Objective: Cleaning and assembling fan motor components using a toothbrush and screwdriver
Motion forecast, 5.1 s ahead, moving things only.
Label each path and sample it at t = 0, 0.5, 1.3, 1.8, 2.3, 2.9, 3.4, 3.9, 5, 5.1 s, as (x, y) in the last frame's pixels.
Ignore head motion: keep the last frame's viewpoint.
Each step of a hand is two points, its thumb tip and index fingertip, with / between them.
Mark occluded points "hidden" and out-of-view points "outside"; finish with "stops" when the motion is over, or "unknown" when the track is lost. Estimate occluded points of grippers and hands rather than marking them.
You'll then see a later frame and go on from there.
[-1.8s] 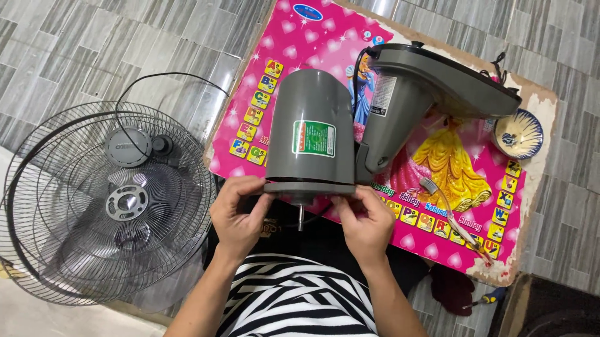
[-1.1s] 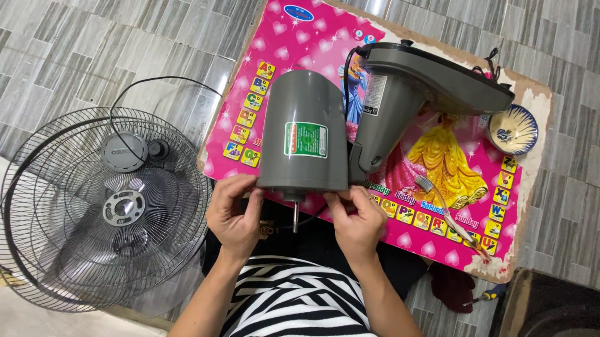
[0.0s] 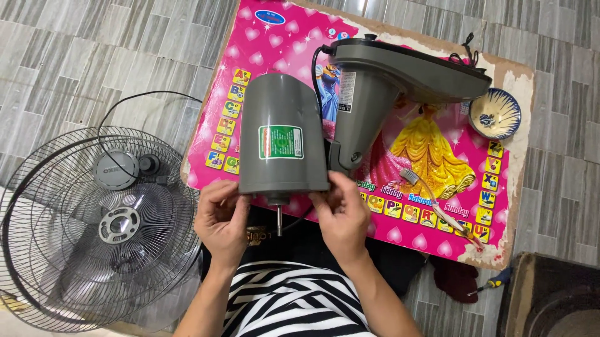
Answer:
grey fan body with motor and base: (342, 129) (344, 129) (349, 116) (352, 111) (348, 111) (346, 95) (345, 75) (341, 104) (295, 52) (293, 49)
round grey slotted motor cover: (281, 193) (280, 191) (290, 180) (295, 178) (293, 174) (295, 158) (290, 142) (295, 190) (255, 143) (256, 143)
left hand: (247, 193)/(235, 185) (248, 193)/(238, 184) (266, 195)/(243, 133) (268, 201)/(246, 117) (265, 192)/(256, 82) (271, 186)/(255, 76) (261, 179)/(241, 83) (271, 247)/(257, 116) (269, 157)/(222, 96) (267, 154)/(225, 99)
right hand: (313, 194)/(333, 174) (316, 191)/(322, 182) (313, 185)/(333, 136) (320, 180)/(339, 135) (316, 177)/(338, 134) (325, 152)/(341, 124) (324, 121)/(337, 108) (335, 161)/(345, 141) (256, 173)/(241, 101) (257, 177)/(246, 108)

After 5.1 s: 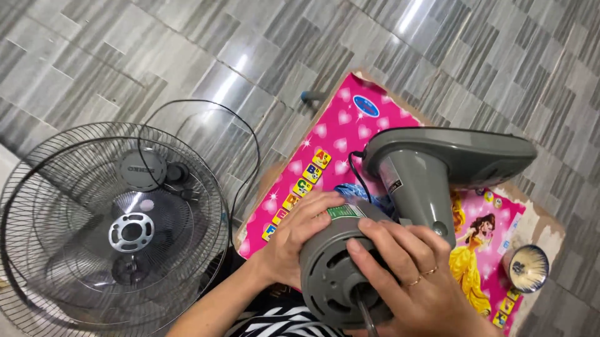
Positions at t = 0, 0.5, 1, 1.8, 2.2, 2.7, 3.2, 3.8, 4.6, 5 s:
grey fan body with motor and base: (417, 198) (411, 202) (412, 201) (411, 202) (407, 205) (411, 201) (416, 199) (427, 194) (444, 178) (439, 171)
round grey slotted motor cover: (347, 279) (349, 293) (346, 287) (347, 281) (343, 283) (344, 276) (342, 274) (335, 258) (337, 241) (336, 232)
left hand: (343, 276)/(329, 222) (340, 279)/(326, 222) (340, 276)/(322, 221) (338, 280)/(323, 220) (295, 328)/(325, 224) (324, 318)/(321, 240) (332, 293)/(326, 258) (321, 302)/(322, 234) (347, 288)/(347, 193) (345, 274)/(344, 191)
right hand: (337, 315)/(352, 244) (338, 320)/(350, 259) (326, 318)/(345, 249) (335, 312)/(345, 253) (334, 309)/(346, 254) (352, 308)/(361, 246) (376, 264)/(363, 246) (369, 269)/(380, 208) (367, 265)/(378, 197) (365, 261)/(375, 191)

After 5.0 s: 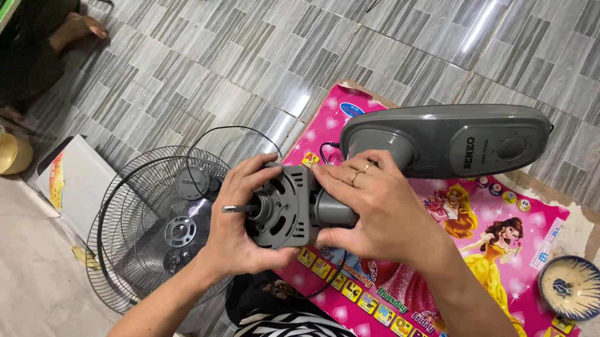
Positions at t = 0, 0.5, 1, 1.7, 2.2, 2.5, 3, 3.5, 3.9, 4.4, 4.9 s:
grey fan body with motor and base: (384, 146) (387, 149) (389, 152) (386, 156) (387, 156) (383, 157) (392, 157) (393, 162) (392, 162) (395, 166) (390, 169)
left hand: (295, 250)/(281, 170) (305, 252)/(277, 166) (296, 255)/(284, 169) (296, 256)/(288, 171) (297, 251)/(286, 171) (292, 259)/(274, 168) (291, 252)/(282, 168) (293, 252)/(283, 165) (296, 246)/(272, 164) (295, 252)/(282, 166) (301, 262)/(285, 169)
right hand: (319, 240)/(313, 169) (320, 240)/(310, 168) (322, 239)/(311, 169) (315, 240)/(311, 171) (313, 244)/(309, 170) (315, 244)/(314, 170) (318, 240)/(316, 168) (315, 238)/(313, 162) (311, 236)/(311, 162) (309, 241)/(313, 167) (305, 212)/(317, 176)

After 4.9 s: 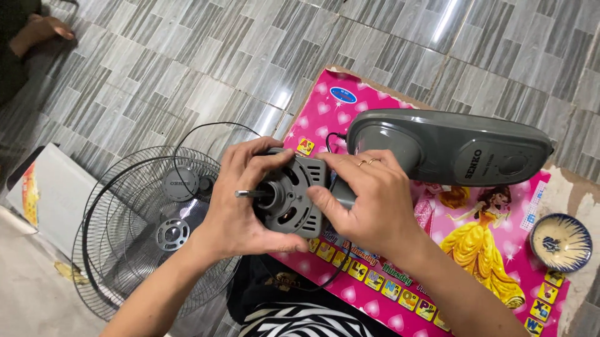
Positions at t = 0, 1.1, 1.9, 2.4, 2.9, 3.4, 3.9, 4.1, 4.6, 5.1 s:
grey fan body with motor and base: (392, 147) (363, 150) (374, 152) (371, 154) (391, 161) (373, 154) (370, 168) (378, 183) (375, 217) (376, 221)
round grey slotted motor cover: (287, 195) (299, 200) (304, 201) (302, 208) (300, 218) (297, 215) (299, 242) (297, 249) (293, 272) (296, 279)
left hand: (310, 245)/(289, 154) (265, 178)/(271, 156) (262, 185)/(278, 162) (252, 201)/(270, 163) (267, 255)/(284, 168) (267, 247)/(274, 164) (263, 262)/(291, 189) (261, 252)/(294, 193) (258, 273)/(289, 220) (257, 294)/(299, 203)
right hand: (312, 195)/(321, 160) (347, 197)/(345, 167) (350, 199)/(350, 171) (352, 205)/(352, 175) (347, 216)/(343, 181) (348, 211)/(341, 176) (347, 236)/(339, 209) (342, 231)/(336, 208) (332, 256)/(328, 228) (334, 265)/(328, 238)

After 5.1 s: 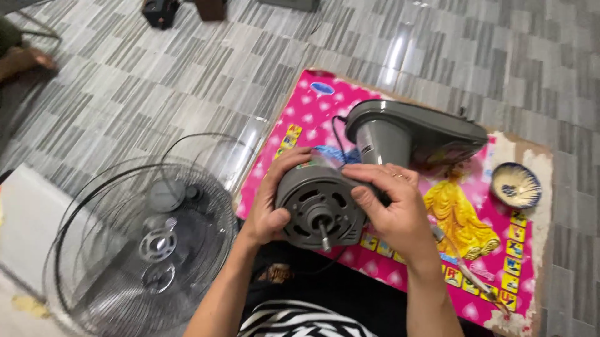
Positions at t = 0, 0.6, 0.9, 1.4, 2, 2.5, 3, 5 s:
grey fan body with motor and base: (380, 145) (382, 147) (383, 144) (382, 149) (394, 148) (392, 160) (392, 155) (288, 143)
round grey slotted motor cover: (319, 212) (318, 205) (318, 203) (317, 200) (312, 197) (310, 201) (312, 200) (203, 182)
left hand: (289, 221)/(311, 155) (291, 211)/(311, 153) (289, 207)/(309, 156) (291, 203)/(311, 154) (291, 202)/(310, 151) (289, 196)/(305, 148) (292, 196)/(306, 146) (230, 203)/(235, 198)
right hand: (351, 188)/(341, 174) (349, 185)/(341, 169) (325, 236)/(350, 170) (310, 237)/(331, 170) (298, 235)/(338, 175) (570, 196)/(568, 189) (521, 185)/(519, 185) outside

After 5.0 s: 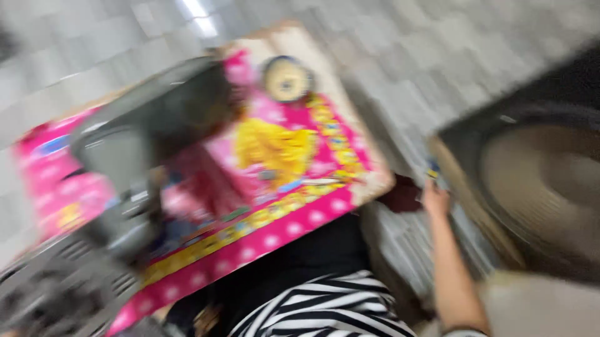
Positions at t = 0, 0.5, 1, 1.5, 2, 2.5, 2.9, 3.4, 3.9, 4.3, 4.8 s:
grey fan body with motor and base: (122, 183) (80, 187) (70, 195) (57, 201) (58, 200) (36, 212) outside (20, 221) (19, 218) (20, 209) outside
round grey slotted motor cover: (56, 300) (49, 284) (91, 285) (71, 300) (68, 299) (51, 313) (34, 326) (48, 321) (48, 315) (42, 313) outside
blue and yellow screwdriver: (433, 174) (444, 165) (460, 150) (404, 154) (310, 177) (75, 158) outside outside outside outside outside
left hand: (111, 286)/(116, 275) outside (48, 330)/(37, 255) outside outside outside outside outside outside/(10, 330) outside (51, 312)/outside

